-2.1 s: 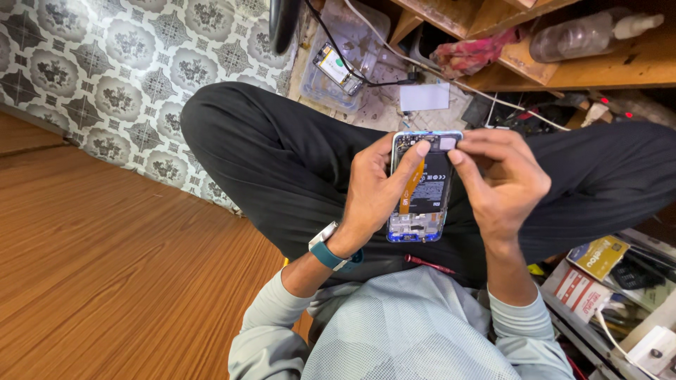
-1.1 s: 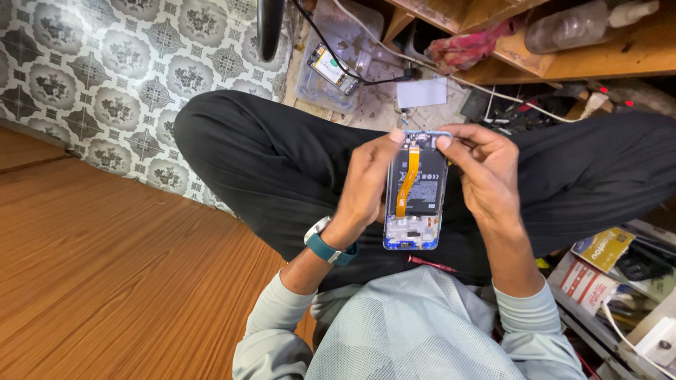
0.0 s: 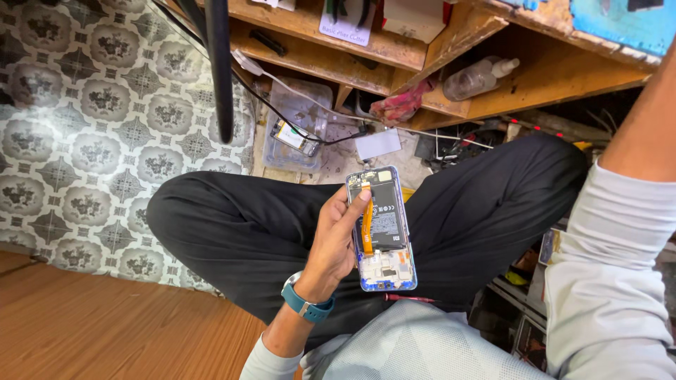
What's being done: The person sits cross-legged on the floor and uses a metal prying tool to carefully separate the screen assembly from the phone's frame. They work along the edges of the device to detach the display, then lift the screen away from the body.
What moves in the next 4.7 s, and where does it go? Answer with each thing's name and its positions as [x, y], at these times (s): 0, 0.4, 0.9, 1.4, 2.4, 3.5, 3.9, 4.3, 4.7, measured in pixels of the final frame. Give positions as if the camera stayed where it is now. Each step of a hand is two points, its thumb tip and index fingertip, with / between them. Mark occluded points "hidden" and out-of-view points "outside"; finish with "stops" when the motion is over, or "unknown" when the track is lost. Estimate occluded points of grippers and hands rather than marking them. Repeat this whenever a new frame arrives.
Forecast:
left hand: [366, 192]/[379, 185] [362, 193]/[374, 182] [350, 192]/[378, 180] [357, 187]/[382, 183] [366, 191]/[376, 196] [359, 185]/[375, 194] [357, 192]/[377, 205] [370, 192]/[382, 201] [366, 193]/[380, 203]

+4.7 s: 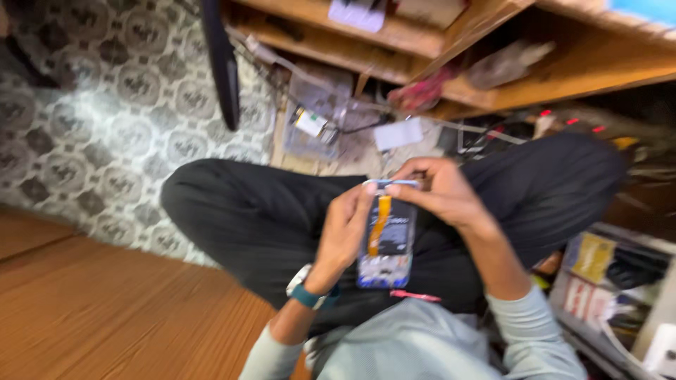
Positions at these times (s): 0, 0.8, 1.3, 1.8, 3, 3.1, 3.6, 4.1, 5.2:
opened blue smartphone with orange flex cable: [388, 233] [400, 168] [397, 166] [396, 171] stops
black phone motherboard cover: [391, 190] [405, 118] [402, 117] [403, 123] stops
left hand: [371, 185]/[387, 195] [385, 112]/[400, 127] [382, 112]/[396, 128] [383, 117]/[394, 138] stops
right hand: [393, 192]/[394, 186] outside outside outside outside outside outside outside outside

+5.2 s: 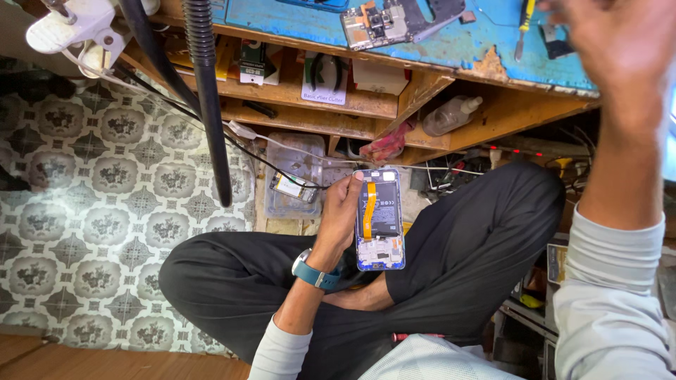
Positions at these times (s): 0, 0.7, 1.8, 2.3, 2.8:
right hand: [563, 8]/[548, 9] outside [669, 14]/outside unknown

